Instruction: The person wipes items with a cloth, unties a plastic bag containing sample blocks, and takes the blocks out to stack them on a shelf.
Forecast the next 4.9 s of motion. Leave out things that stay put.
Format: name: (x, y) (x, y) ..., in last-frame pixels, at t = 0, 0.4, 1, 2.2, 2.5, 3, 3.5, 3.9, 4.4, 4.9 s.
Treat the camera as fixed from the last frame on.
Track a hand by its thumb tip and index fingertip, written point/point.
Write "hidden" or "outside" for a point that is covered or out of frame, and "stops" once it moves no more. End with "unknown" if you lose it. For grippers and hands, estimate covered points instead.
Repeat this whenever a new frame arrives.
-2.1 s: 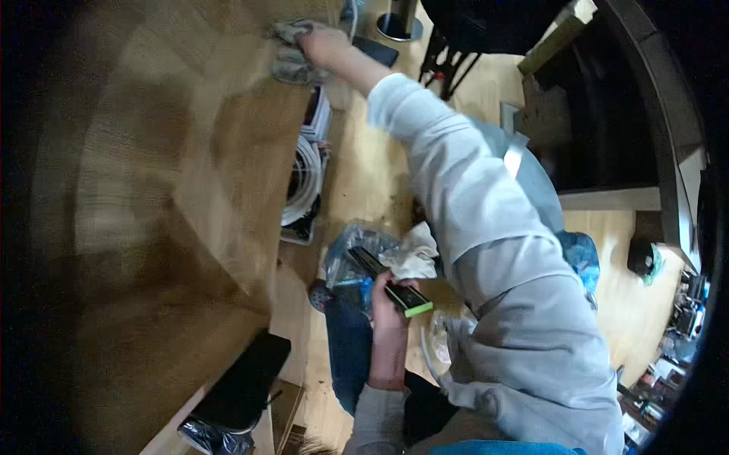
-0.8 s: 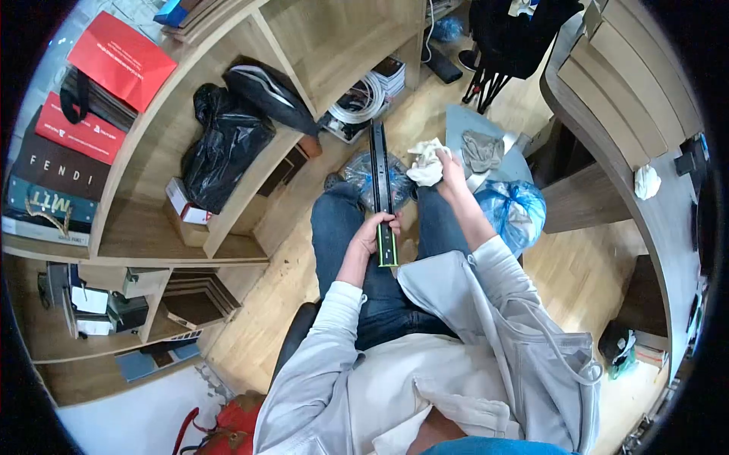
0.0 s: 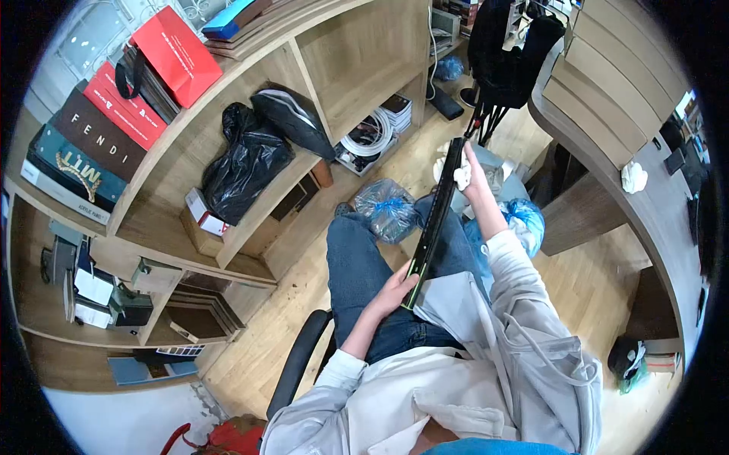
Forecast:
white cloth: (456, 171) (415, 235) (422, 256) stops
black drawer slide with green end: (436, 222) (401, 196) (415, 220) (414, 220) (416, 213) (412, 221) stops
left hand: (417, 270)/(420, 258) (410, 244)/(398, 228) (425, 264)/(399, 237) (421, 261)/(411, 240) (423, 258)/(410, 236) (470, 303)/(464, 348) (478, 328)/(456, 342) (483, 349)/(484, 335) (494, 371)/(512, 362) (493, 341)/(504, 329)
right hand: (460, 150)/(451, 153) (408, 219)/(402, 215) (413, 237)/(408, 239) stops

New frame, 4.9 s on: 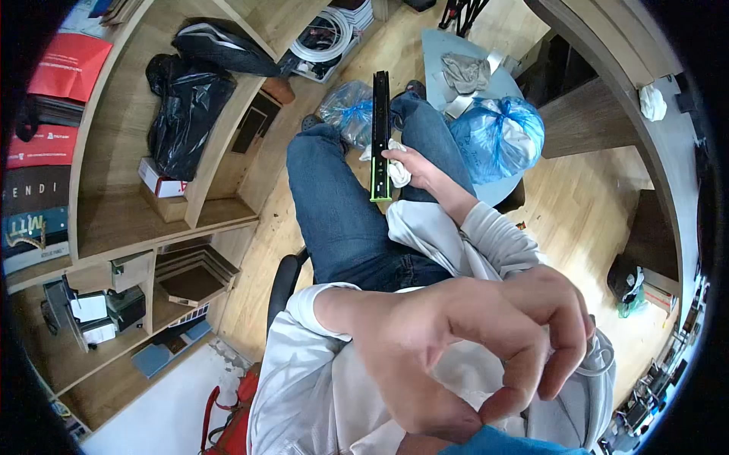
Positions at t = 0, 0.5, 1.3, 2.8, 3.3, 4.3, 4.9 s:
white cloth: (398, 168) (400, 162) (385, 108) (347, 76) (359, 74) (387, 76) (388, 80)
black drawer slide with green end: (380, 135) (384, 119) (335, 0) (265, 2) (263, 11) stops
left hand: (460, 429)/(484, 407) (390, 180)/(367, 152) (332, 58)/(318, 48) (237, 40)/(227, 40) (297, 0)/outside (331, 114)/(326, 112) (361, 118)/(355, 109)
right hand: (383, 153)/(378, 153) (387, 148)/(382, 142) (377, 90)/(375, 94) (339, 70)/(340, 74) (367, 62)/(362, 69) (406, 65)/(394, 64) (402, 73)/(397, 72)

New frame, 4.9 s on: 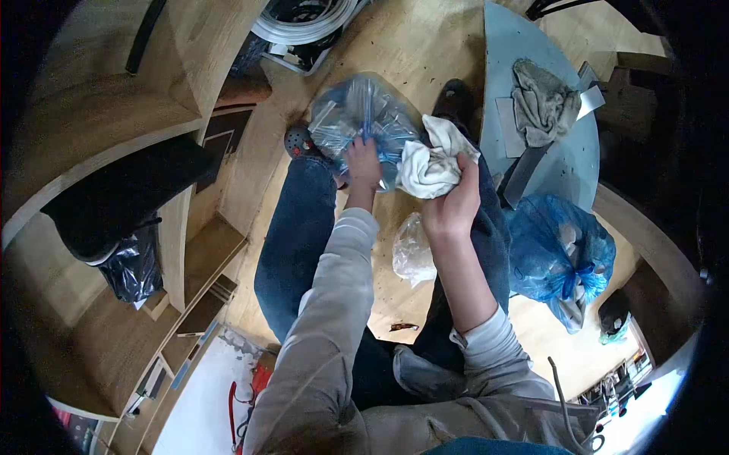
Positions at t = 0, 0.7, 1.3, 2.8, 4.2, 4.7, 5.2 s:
white cloth: (433, 162) (497, 165) (503, 409) outside (414, 330) (465, 39) outside
translucent blue bag of sample blocks: (362, 125) (369, 167) outside (293, 397) (349, 183) hidden hidden
left hand: (372, 152)/(363, 137) (360, 183)/(355, 176) unknown
right hand: (463, 156)/(452, 141) (519, 166)/(511, 145) (544, 399)/(542, 386) outside (453, 241)/(437, 222) outside outside

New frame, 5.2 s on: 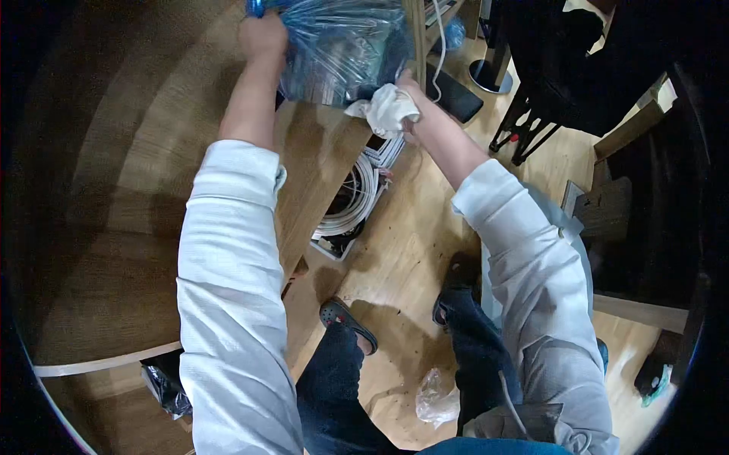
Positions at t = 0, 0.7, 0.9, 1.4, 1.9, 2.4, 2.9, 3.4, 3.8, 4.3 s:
white cloth: (386, 110) (369, 155) (362, 173) (384, 157) (405, 351) (367, 363) (366, 360) (361, 354) (349, 341) (351, 339)
translucent blue bag of sample blocks: (342, 48) (320, 54) (320, 56) stops
blue bag with white contents: (601, 355) (601, 355) (601, 355) (601, 355) (601, 355) (560, 411) (550, 402) (457, 426) (187, 166) (169, 156)
left hand: (277, 9)/(275, 21) (332, 76)/(282, 81) (308, 79)/(264, 86) (344, 86)/(281, 84) (415, 366)/(380, 324) (360, 354)/(370, 350) (365, 356)/(369, 347) (355, 348)/(359, 339) (340, 337)/(347, 325) (340, 332)/(351, 325)
right hand: (370, 103)/(382, 108) (346, 96)/(378, 65) (347, 115)/(384, 79) (356, 106)/(393, 75) (430, 310)/(403, 300) (545, 407)/(580, 371) (569, 405)/(585, 393) (547, 450)/(584, 446) (181, 134)/(151, 125) (217, 182)/(231, 75)

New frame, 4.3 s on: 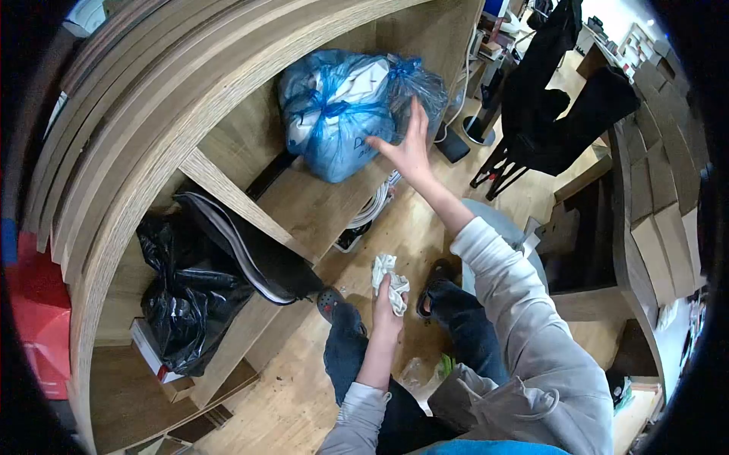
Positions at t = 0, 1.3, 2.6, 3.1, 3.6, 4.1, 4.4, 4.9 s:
white cloth: (391, 283) (399, 261) (426, 393) stops
blue bag with white contents: (336, 111) (286, 149) (302, 168) stops
left hand: (385, 276)/(391, 273) (407, 297)/(403, 283) (425, 392)/(414, 375) (415, 396)/(412, 381) stops
right hand: (364, 140)/(407, 91) (285, 210)/(323, 161) (436, 394)/(433, 379) (444, 399)/(438, 385) stops

